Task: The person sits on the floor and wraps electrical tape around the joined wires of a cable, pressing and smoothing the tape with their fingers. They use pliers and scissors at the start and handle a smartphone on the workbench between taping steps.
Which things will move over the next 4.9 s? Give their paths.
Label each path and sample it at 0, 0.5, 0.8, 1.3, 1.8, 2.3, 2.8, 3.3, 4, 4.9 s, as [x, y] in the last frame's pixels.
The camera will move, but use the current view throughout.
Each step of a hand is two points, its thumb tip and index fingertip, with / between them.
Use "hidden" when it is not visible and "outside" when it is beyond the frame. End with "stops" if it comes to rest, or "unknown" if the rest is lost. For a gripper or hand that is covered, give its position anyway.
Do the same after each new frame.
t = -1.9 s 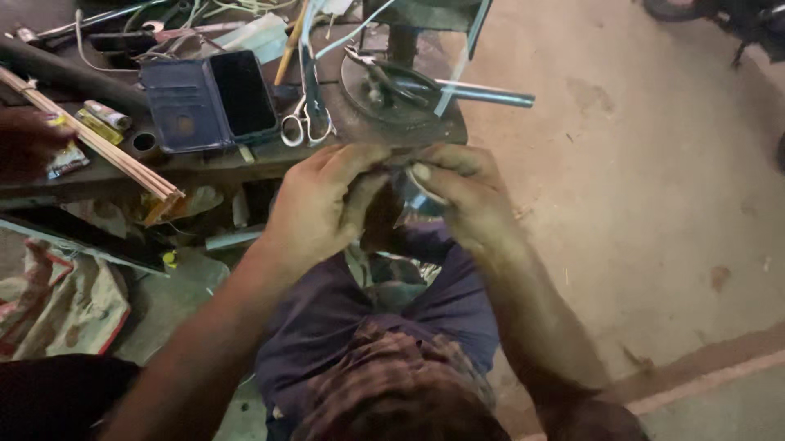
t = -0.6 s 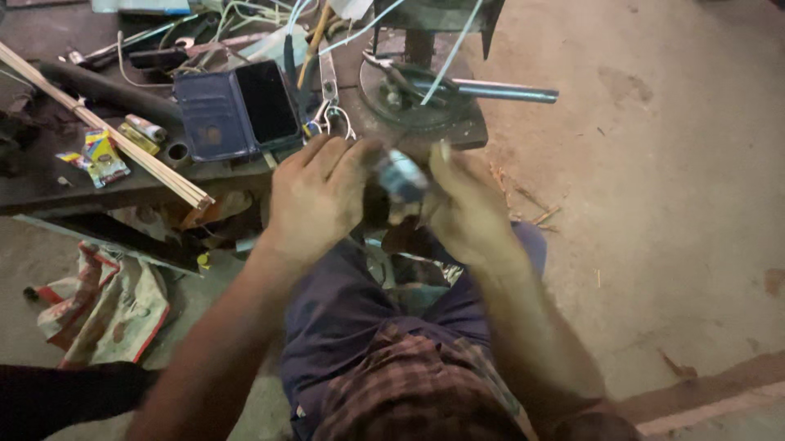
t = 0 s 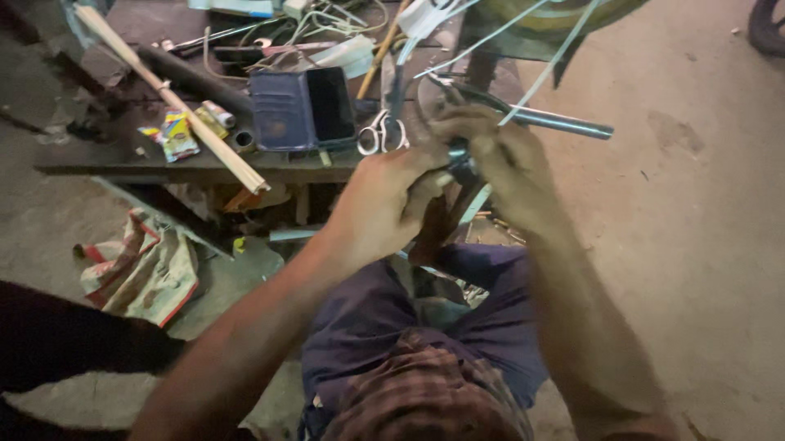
black electrical tape roll: [461, 163] [491, 188] [460, 145] [494, 190] [461, 134] [478, 179] [481, 176] [486, 162] [474, 153] [460, 117]
white cable with spliced colored wires: [456, 147] [462, 162] [483, 161] [483, 157] [482, 158] [472, 150] [466, 180] [481, 139] [474, 156] [474, 153]
left hand: [444, 181]/[449, 165] [443, 179]/[448, 142] [443, 199]/[445, 192] [442, 177]/[456, 156] [437, 190]/[451, 169] [455, 172]/[446, 169] [455, 184]/[461, 154] [458, 164]/[462, 151] [460, 172]/[465, 155] [466, 173]/[467, 164]
right hand: [472, 141]/[453, 140] [503, 155]/[479, 158] [470, 163]/[478, 129] [498, 166]/[487, 163] [472, 158]/[485, 124] [484, 171]/[469, 149] [504, 190]/[488, 173] [493, 139]/[477, 130] [470, 117]/[472, 96] [478, 138]/[490, 108]

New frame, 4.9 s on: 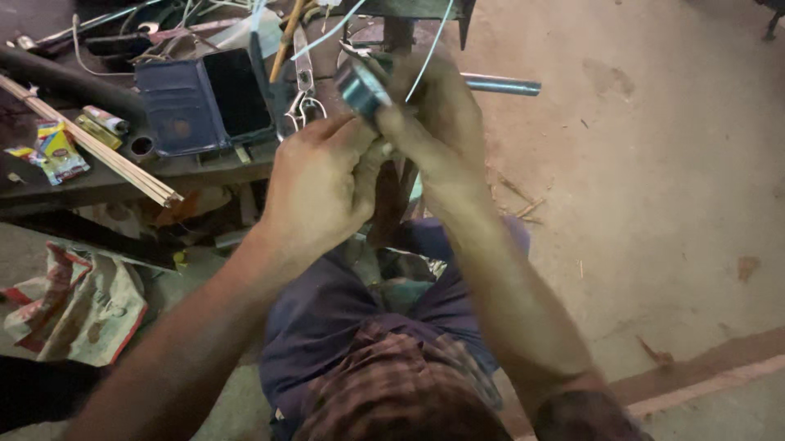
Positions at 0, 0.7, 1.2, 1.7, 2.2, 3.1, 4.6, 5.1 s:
black electrical tape roll: [362, 89] [384, 118] [399, 124] [385, 117] [415, 126] [408, 122] [366, 62] [380, 75]
white cable with spliced colored wires: [384, 129] [365, 120] [383, 102] [368, 125] [389, 96] [382, 95] [355, 127] [357, 116]
left hand: [380, 151]/[378, 142] [354, 129]/[358, 105] [373, 120]/[373, 118] [362, 136]/[358, 107] [358, 113]/[366, 89] [365, 113]/[368, 101] [415, 200]/[423, 176] [389, 115]/[385, 50]
right hand: [385, 111]/[395, 75] [436, 117]/[406, 115] [388, 82]/[371, 83] [419, 129]/[399, 94] [410, 85]/[396, 79] [408, 90]/[391, 82] [409, 98]/[402, 71] [405, 70]/[419, 57]

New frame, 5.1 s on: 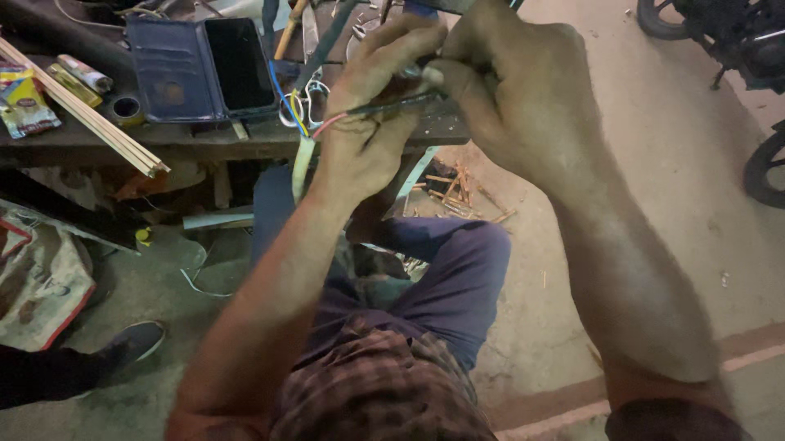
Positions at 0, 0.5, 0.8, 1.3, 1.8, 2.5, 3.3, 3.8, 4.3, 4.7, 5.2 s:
black electrical tape roll: [413, 67] [436, 141] [424, 72] [416, 84] [448, 138] [409, 70] [431, 154] [418, 94] [452, 138] [426, 77] [431, 139]
white cable with spliced colored wires: [386, 105] [395, 115] [379, 119] [392, 124] [391, 125] [386, 118] [390, 125] [395, 131] [410, 110] [394, 106] [395, 117]
left hand: [412, 109]/[426, 43] [436, 128]/[443, 116] [412, 114]/[407, 74] [393, 131]/[416, 65] [439, 125]/[431, 106] [404, 136]/[360, 77] [420, 143]/[428, 128] [426, 167]/[393, 75] [439, 136]/[440, 110] [406, 114]/[421, 96] [425, 127]/[428, 95]
right hand: [442, 66]/[460, 55] [464, 101]/[454, 88] [451, 100]/[447, 70] [449, 97]/[449, 69] [467, 103]/[442, 90] [444, 113]/[453, 86] [463, 107]/[441, 97] [447, 94]/[469, 100] [464, 95]/[448, 84] [441, 92]/[454, 84] [461, 117]/[446, 94]

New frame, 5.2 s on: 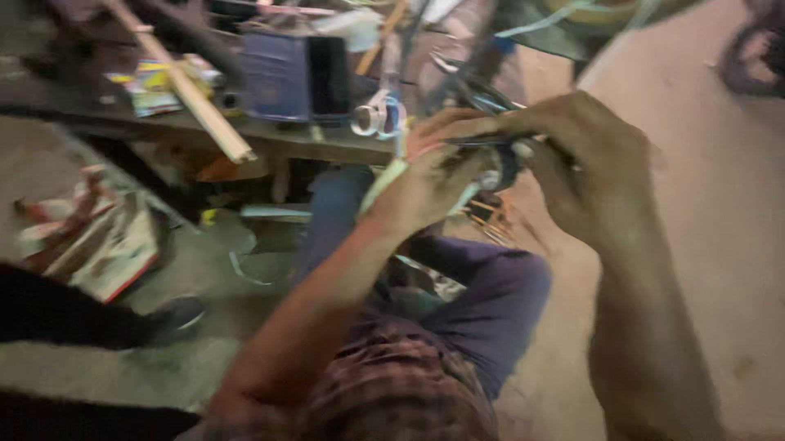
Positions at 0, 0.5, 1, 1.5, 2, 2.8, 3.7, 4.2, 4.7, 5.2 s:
black electrical tape roll: [498, 165] [483, 122] [505, 173] [474, 180] [484, 155] [479, 150] [460, 159] [466, 204] [463, 178] [448, 199]
white cable with spliced colored wires: [469, 141] [458, 140] [474, 153] [453, 155] [463, 171] [451, 178] [457, 173] [459, 171] [453, 180] [425, 186]
left hand: [493, 153]/[502, 125] [465, 154]/[492, 154] [484, 168]/[503, 126] [471, 171]/[499, 179] [474, 184]/[486, 120] [485, 189]/[469, 138] [465, 202]/[460, 139] [454, 193]/[467, 176] [459, 197]/[468, 142] [441, 186]/[463, 193]
right hand: [531, 148]/[521, 126] [505, 147]/[515, 125] [526, 154]/[520, 136] [513, 166]/[509, 143] [496, 148]/[515, 152] [490, 151]/[507, 150] [477, 157]/[500, 163] [498, 180]/[486, 163] [472, 158]/[496, 168] [495, 186]/[486, 167]

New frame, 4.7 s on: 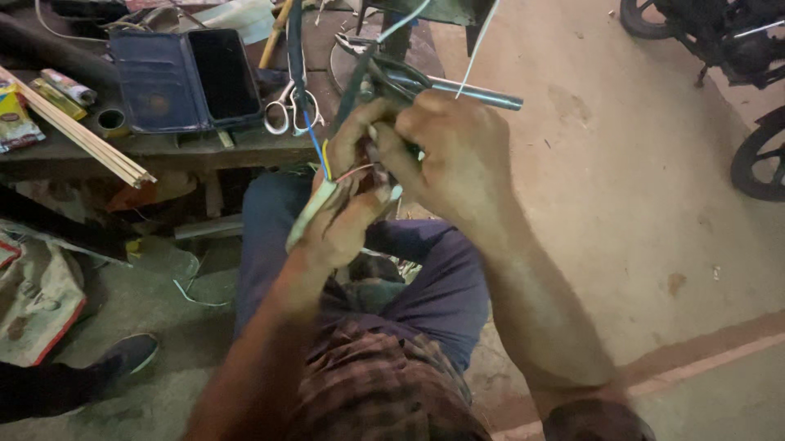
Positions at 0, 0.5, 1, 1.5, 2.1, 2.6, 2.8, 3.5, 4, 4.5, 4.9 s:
black electrical tape roll: [378, 162] [369, 185] [386, 182] [375, 127] [373, 191] [365, 145] [372, 115] [406, 184] [395, 194] [394, 182] [394, 174]
white cable with spliced colored wires: [369, 165] [337, 177] [367, 164] [362, 161] [388, 157] [398, 143] [407, 134] [408, 155] [401, 158] [395, 142] [387, 141]
left hand: [378, 183]/[374, 123] [359, 173]/[384, 176] [370, 180]/[381, 139] [336, 155]/[357, 131] [394, 247]/[365, 194] [363, 177]/[345, 133] [358, 148]/[349, 86] [386, 168]/[385, 75] [370, 183]/[398, 151] [365, 174]/[368, 159] [357, 153]/[359, 143]
right hand: [384, 138]/[410, 146] [410, 164]/[395, 147] [388, 155]/[393, 139] [379, 164]/[398, 146] [401, 125]/[450, 95] [415, 129]/[442, 91] [423, 150]/[425, 109] [411, 171]/[391, 149] [438, 191]/[410, 177] [380, 116]/[414, 83] [396, 148]/[387, 138]

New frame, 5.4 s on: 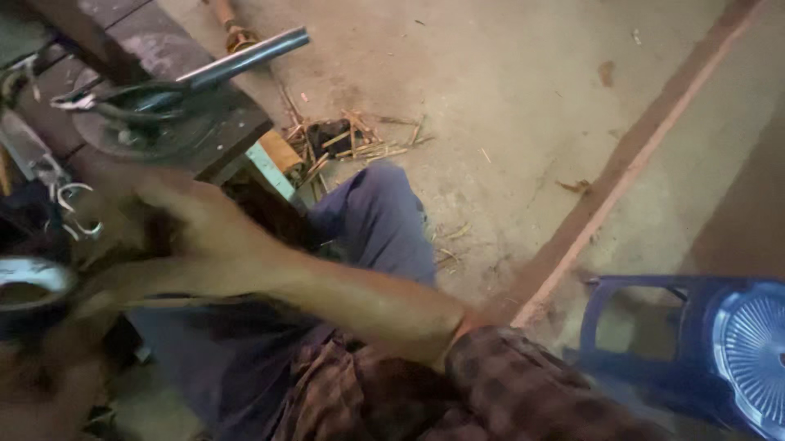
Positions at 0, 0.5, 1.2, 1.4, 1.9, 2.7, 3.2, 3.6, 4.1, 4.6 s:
black electrical tape roll: [31, 292] [102, 232] outside [54, 198] [149, 206] [133, 202] [130, 195] [128, 190] outside outside
white cable with spliced colored wires: [81, 216] [54, 225] [50, 193] [30, 192] [37, 197] [48, 189] [27, 187] [47, 165] [6, 183] outside
left hand: [93, 312]/[79, 271] [58, 261]/[47, 247] [78, 247]/[47, 231] [72, 254]/[25, 223] [41, 249]/outside [21, 238]/outside [35, 218]/[38, 219] [13, 228]/outside [19, 206]/[58, 214] [25, 205]/[58, 218]
right hand: [104, 288]/[83, 203] [91, 223]/[45, 208] [12, 196]/[14, 144] [11, 170]/[6, 172] [122, 165]/[116, 178] [89, 163]/[82, 171] outside [87, 138]/[78, 153] outside outside

